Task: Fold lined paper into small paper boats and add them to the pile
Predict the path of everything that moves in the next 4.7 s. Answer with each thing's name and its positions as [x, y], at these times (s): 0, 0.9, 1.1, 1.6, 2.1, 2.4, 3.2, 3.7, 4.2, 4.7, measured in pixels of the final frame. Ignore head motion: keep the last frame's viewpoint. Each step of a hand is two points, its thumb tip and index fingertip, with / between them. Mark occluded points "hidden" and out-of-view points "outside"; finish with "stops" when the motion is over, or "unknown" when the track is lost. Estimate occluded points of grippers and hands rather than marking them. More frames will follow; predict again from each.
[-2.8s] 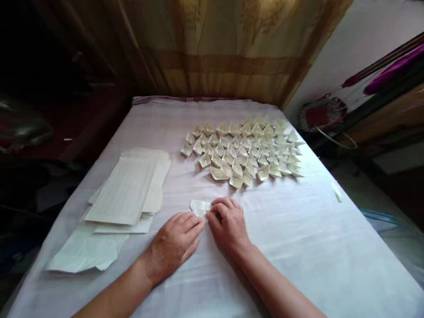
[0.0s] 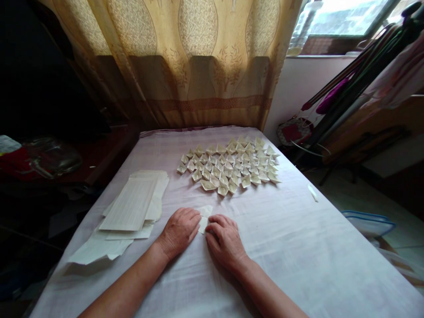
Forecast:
partly folded paper boat: [204, 218] [203, 218] [202, 217] [202, 216] [202, 217] [199, 217] [197, 218] stops
left hand: [198, 225]/[202, 221] [200, 223]/[201, 218] [199, 222]/[201, 217] [198, 223]/[201, 218] [195, 221]/[201, 217] [193, 219]/[199, 216] [189, 218]/[187, 219] [186, 218]/[188, 218] [187, 218]/[188, 218] [184, 220]/[191, 215]
right hand: [211, 232]/[207, 233] [213, 224]/[208, 221] [209, 223]/[204, 222] [208, 217]/[206, 221] [208, 219]/[205, 216] [205, 216]/[204, 219] [206, 213]/[208, 219] [208, 212]/[207, 212] [197, 214]/[202, 212] [208, 211]/[207, 213]

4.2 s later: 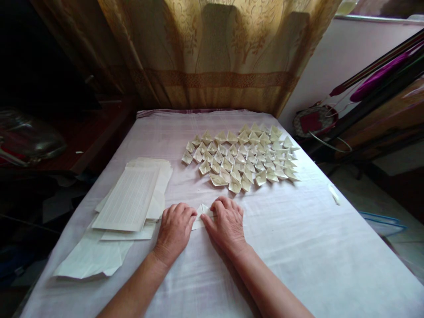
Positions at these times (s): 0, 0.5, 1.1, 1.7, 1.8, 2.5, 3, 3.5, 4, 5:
partly folded paper boat: [201, 216] [203, 217] [203, 216] [203, 216] [203, 216] [204, 216] [207, 217] [210, 211] [204, 212] [199, 218]
left hand: [193, 216]/[194, 216] [189, 218]/[197, 213] [189, 217]/[199, 210] [189, 217]/[199, 210] [189, 217]/[200, 209] [196, 217]/[201, 207] [201, 213]/[204, 211] [204, 209]/[205, 212] [197, 216]/[204, 214] [187, 224]/[186, 228]
right hand: [204, 213]/[210, 211] [217, 210]/[215, 212] [217, 212]/[216, 213] [217, 211]/[216, 213] [217, 211]/[216, 213] [217, 210]/[216, 212] [217, 211]/[215, 210] [215, 213]/[213, 208] [207, 211]/[207, 216] [211, 217]/[212, 222]

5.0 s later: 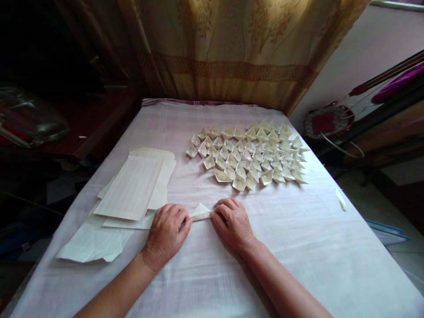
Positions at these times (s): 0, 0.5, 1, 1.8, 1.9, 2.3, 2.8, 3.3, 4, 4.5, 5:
partly folded paper boat: [201, 212] [201, 213] [200, 212] [201, 212] [201, 213] [201, 213] [202, 213] [204, 195] [202, 187] [205, 183] [208, 188]
left hand: [189, 217]/[188, 221] [189, 215]/[186, 219] [190, 215]/[191, 212] [188, 216]/[192, 215] [186, 217]/[192, 215] [188, 217]/[191, 215] [194, 217]/[195, 214] [205, 198]/[205, 200] [206, 190]/[200, 195] [195, 183]/[192, 188] [196, 189]/[196, 192]
right hand: [213, 212]/[214, 217] [212, 211]/[215, 218] [214, 212]/[210, 212] [219, 212]/[220, 214] [218, 212]/[219, 214] [218, 212]/[219, 214] [213, 218]/[213, 206] [213, 195]/[214, 193] [209, 184]/[211, 194] [213, 183]/[215, 192] [208, 188]/[207, 182]

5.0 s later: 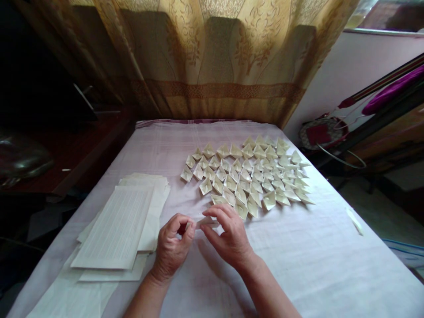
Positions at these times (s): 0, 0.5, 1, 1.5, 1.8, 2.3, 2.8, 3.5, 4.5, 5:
partly folded paper boat: [205, 223] [201, 219] [197, 215] [199, 214] [197, 214] [202, 213] [199, 207] [199, 211] [196, 218] [203, 238]
left hand: [192, 224]/[192, 228] [191, 220]/[192, 222] [192, 219]/[188, 212] [193, 220]/[189, 214] [187, 216]/[188, 211] [195, 225]/[198, 222] [183, 215]/[184, 215] [186, 216]/[185, 216] [186, 218]/[181, 216] [191, 238]/[200, 228]
right hand: [205, 222]/[204, 215] [209, 219]/[206, 221] [203, 224]/[198, 226] [202, 227]/[193, 226] [205, 223]/[197, 226] [206, 222]/[200, 226] [217, 212]/[220, 204] [215, 213]/[211, 209] [211, 221]/[210, 228] [216, 236]/[213, 236]

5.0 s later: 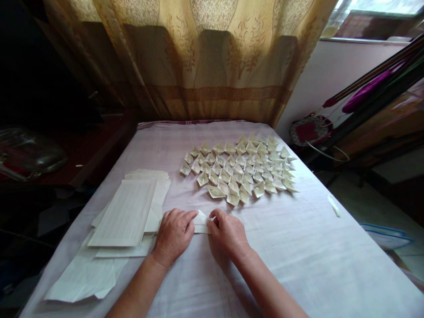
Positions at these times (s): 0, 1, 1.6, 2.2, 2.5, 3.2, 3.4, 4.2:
left hand: [190, 222]/[198, 214] [192, 221]/[194, 222] [189, 220]/[191, 219] [186, 220]/[189, 217] [186, 220]/[190, 218] [190, 228]/[193, 218] stops
right hand: [212, 221]/[210, 221] [215, 226]/[212, 229] [214, 222]/[213, 222] [213, 219]/[213, 221] [212, 216]/[212, 219] [212, 229]/[211, 223] [212, 229]/[211, 224] [216, 229]/[212, 229]

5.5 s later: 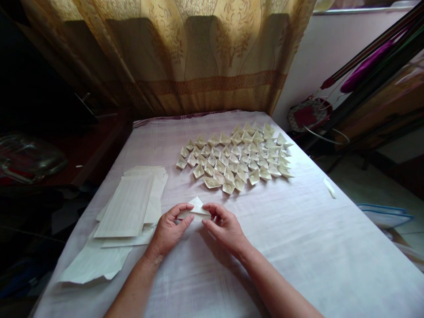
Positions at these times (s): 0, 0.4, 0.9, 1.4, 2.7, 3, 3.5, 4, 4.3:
left hand: [192, 216]/[192, 209] [191, 217]/[191, 209] [186, 216]/[188, 207] [187, 211]/[190, 210] [195, 208]/[191, 206] [191, 205]/[190, 209] [191, 204]/[184, 206] [189, 207]/[187, 207] [188, 209]/[187, 209]
right hand: [206, 220]/[202, 210] [209, 218]/[204, 212] [207, 216]/[202, 213] [208, 210]/[204, 210] [199, 221]/[197, 221] [202, 221]/[199, 221] [206, 219]/[204, 221] [205, 221]/[206, 227] [202, 220]/[202, 226]

